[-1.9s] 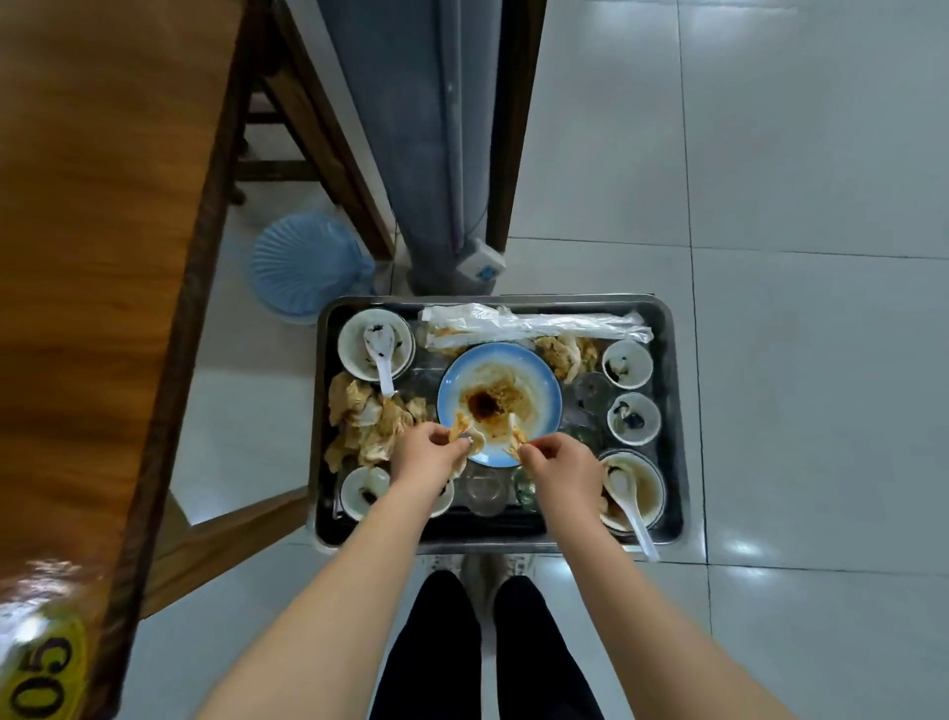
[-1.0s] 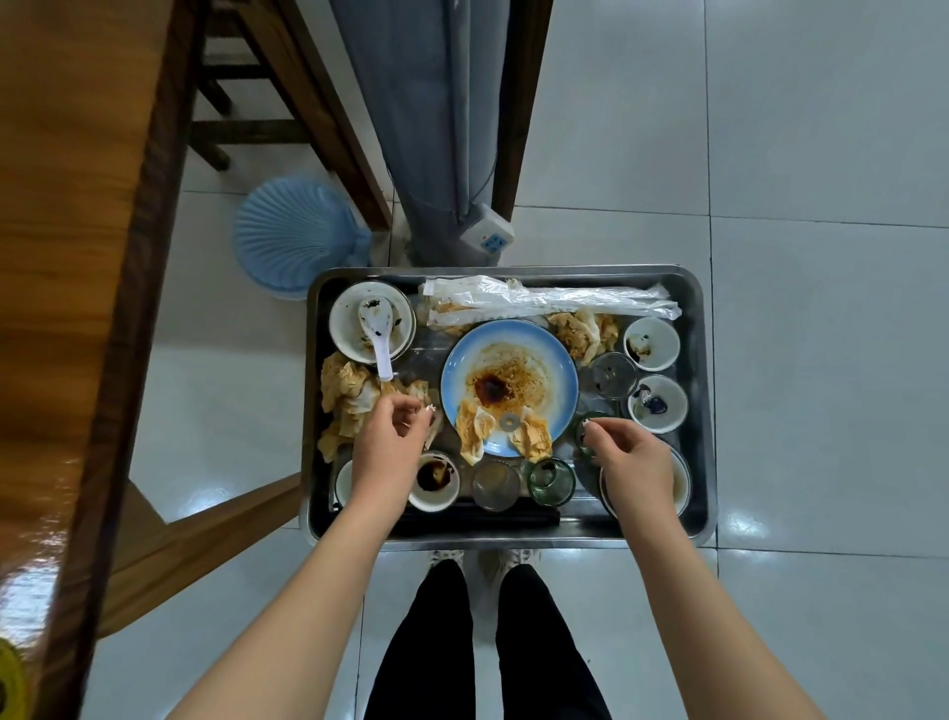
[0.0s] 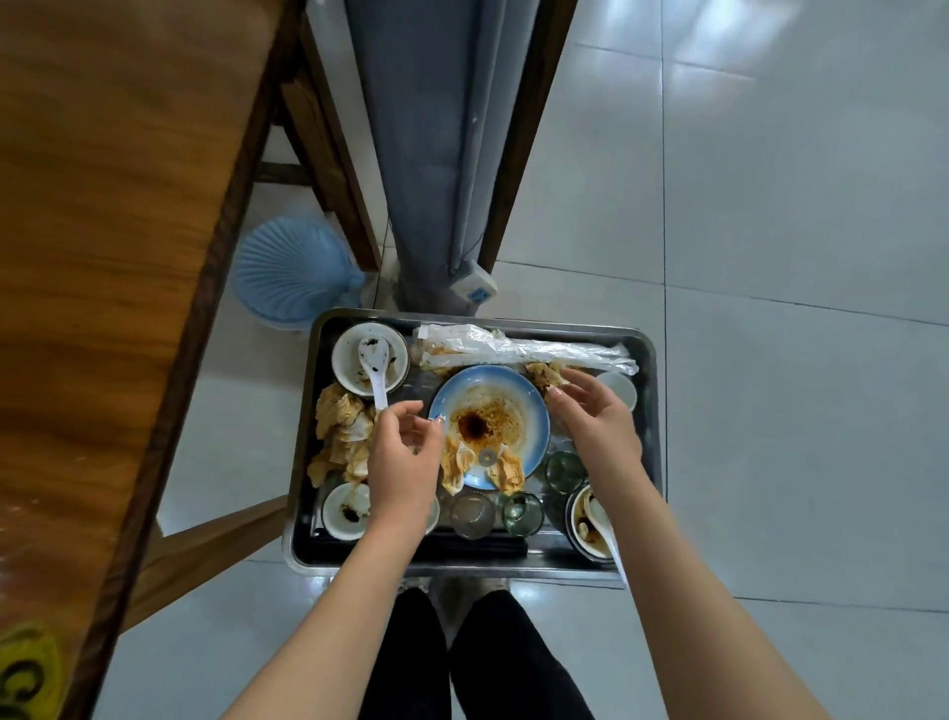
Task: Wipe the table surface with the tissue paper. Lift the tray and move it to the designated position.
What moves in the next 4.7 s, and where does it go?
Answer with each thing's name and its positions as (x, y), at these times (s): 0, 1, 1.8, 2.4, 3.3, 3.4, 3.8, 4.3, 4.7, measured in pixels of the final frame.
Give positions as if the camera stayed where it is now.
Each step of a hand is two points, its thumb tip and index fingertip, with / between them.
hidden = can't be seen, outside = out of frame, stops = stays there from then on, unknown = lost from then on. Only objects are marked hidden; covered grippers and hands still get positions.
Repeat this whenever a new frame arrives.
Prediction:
left hand: (434, 414)/(422, 404) (547, 543)/(523, 535) (755, 630)/(730, 635) (584, 531)/(572, 532) (474, 566)/(480, 568) (468, 574)/(482, 560) (448, 579)/(473, 568) (447, 581)/(466, 566) (451, 580)/(471, 559)
right hand: (548, 389)/(555, 371) (581, 447)/(548, 405) (748, 480)/(684, 437) (595, 381)/(564, 370) (495, 325)/(491, 317) (496, 324)/(494, 327) (480, 305)/(495, 318) (473, 303)/(503, 319) (480, 314)/(506, 324)

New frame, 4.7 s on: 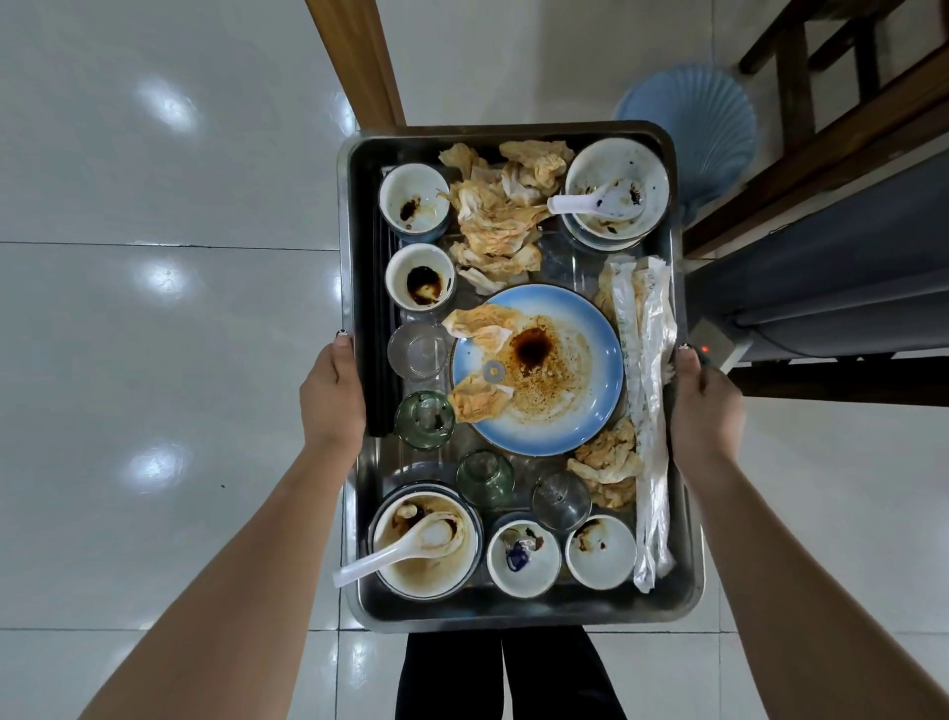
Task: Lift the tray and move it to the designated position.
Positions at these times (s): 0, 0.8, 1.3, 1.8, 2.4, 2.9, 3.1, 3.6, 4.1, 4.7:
metal tray of dirty dishes: (516, 370) (516, 367) (517, 373) (544, 396) (659, 592) outside outside hidden hidden hidden
crumpled stained tissue: (482, 325) (481, 325) (481, 327) (512, 344) (681, 438) hidden hidden hidden hidden hidden
crumpled stained tissue: (480, 396) (479, 397) (481, 400) (504, 430) (601, 625) hidden hidden hidden hidden hidden
left hand: (335, 336)/(362, 365) (337, 324)/(355, 369) (335, 323)/(349, 364) (332, 329)/(348, 385) (287, 270)/(300, 394) unknown
right hand: (689, 348)/(675, 389) (696, 340)/(679, 385) (696, 343)/(684, 395) (763, 374)/(755, 439) outside outside outside unknown

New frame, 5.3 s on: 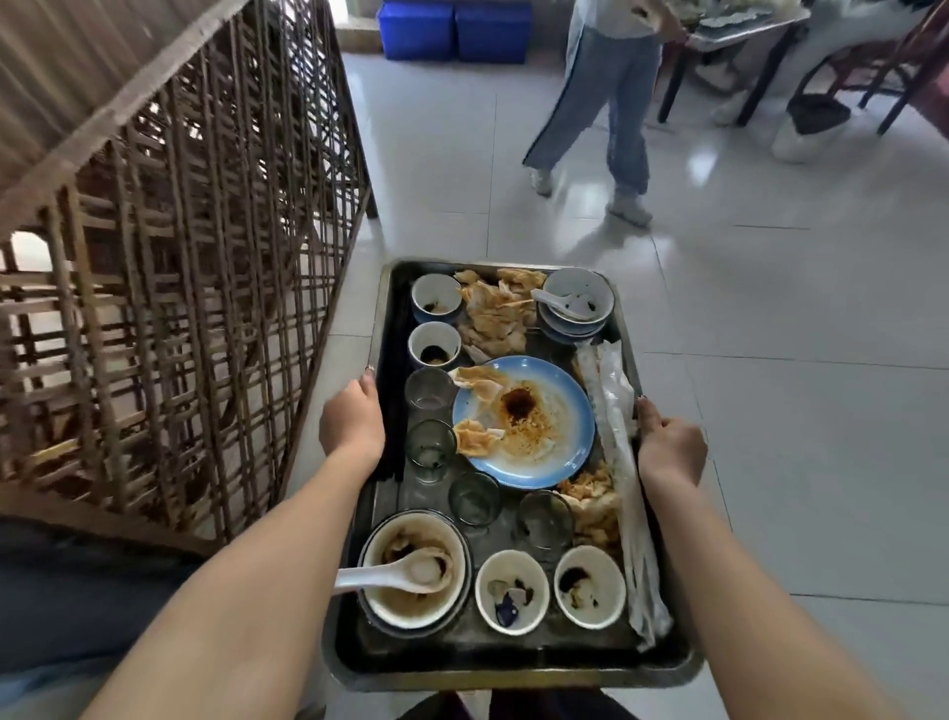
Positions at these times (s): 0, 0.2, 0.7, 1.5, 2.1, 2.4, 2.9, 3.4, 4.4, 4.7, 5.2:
metal tray of dirty dishes: (507, 445) (504, 384) (473, 277) (454, 145) (455, 81) (439, 60) (435, 19) outside outside outside outside
crumpled stained tissue: (479, 382) (476, 330) (446, 235) (437, 116) (438, 56) (425, 38) outside outside outside outside outside
crumpled stained tissue: (476, 438) (477, 378) (451, 273) (439, 143) (441, 80) (428, 59) (424, 18) outside outside outside outside
left hand: (359, 369)/(361, 400) (368, 321)/(368, 352) (358, 232)/(360, 265) (371, 111)/(371, 138) (381, 53)/(380, 78) (373, 32)/(373, 57) outside/(377, 19) outside outside outside outside
right hand: (647, 398)/(643, 444) (625, 333)/(623, 375) (564, 231)/(567, 261) (527, 118)/(527, 134) (515, 52)/(516, 71) (497, 34)/(498, 53) outside/(488, 8) outside outside outside outside

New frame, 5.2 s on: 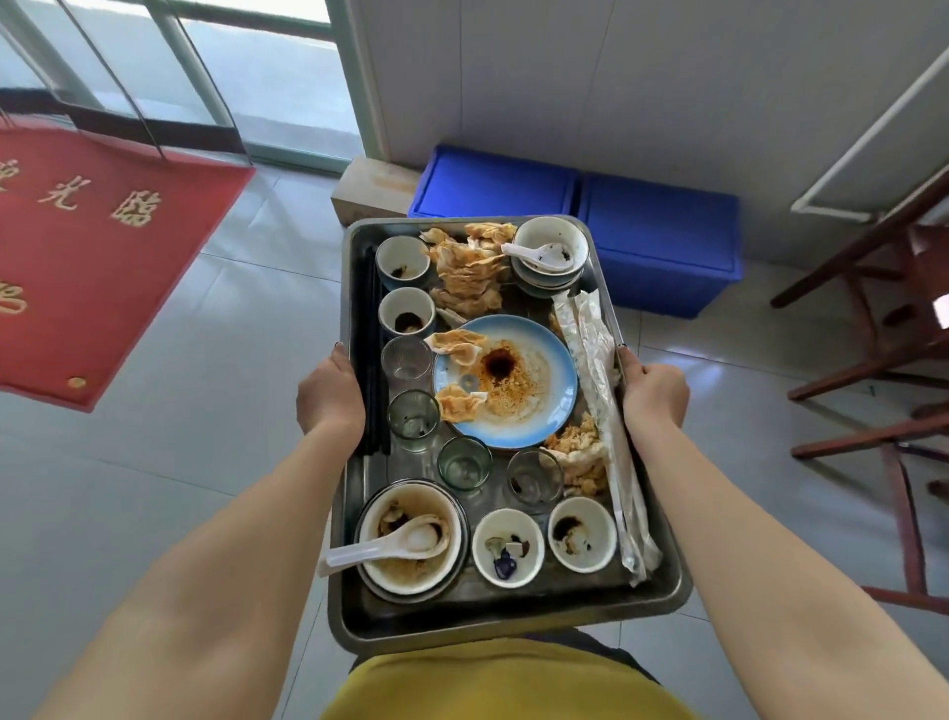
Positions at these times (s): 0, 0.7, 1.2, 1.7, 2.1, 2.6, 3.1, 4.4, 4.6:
metal tray of dirty dishes: (483, 408) (513, 240) (530, 167) (520, 130) (531, 124) (526, 141) (510, 162) (498, 190) (499, 192)
crumpled stained tissue: (458, 346) (489, 195) (505, 130) (493, 105) (502, 106) (498, 134) (486, 160) (484, 192) (484, 193)
crumpled stained tissue: (461, 402) (493, 239) (513, 167) (504, 133) (520, 129) (521, 148) (508, 170) (505, 196) (506, 196)
left hand: (330, 345)/(341, 381) (392, 190)/(397, 229) (422, 131)/(430, 167) (424, 114)/(433, 146) (446, 124)/(460, 147) (461, 163)/(478, 176) (458, 188)/(472, 201) (471, 218)/(487, 223) (472, 219)/(489, 226)
right hand: (629, 346)/(627, 393) (625, 190)/(623, 224) (619, 119)/(621, 149) (589, 86)/(597, 107) (579, 82)/(592, 95) (549, 95)/(564, 105) (526, 119)/(540, 129) (507, 147)/(518, 156) (507, 148)/(517, 157)

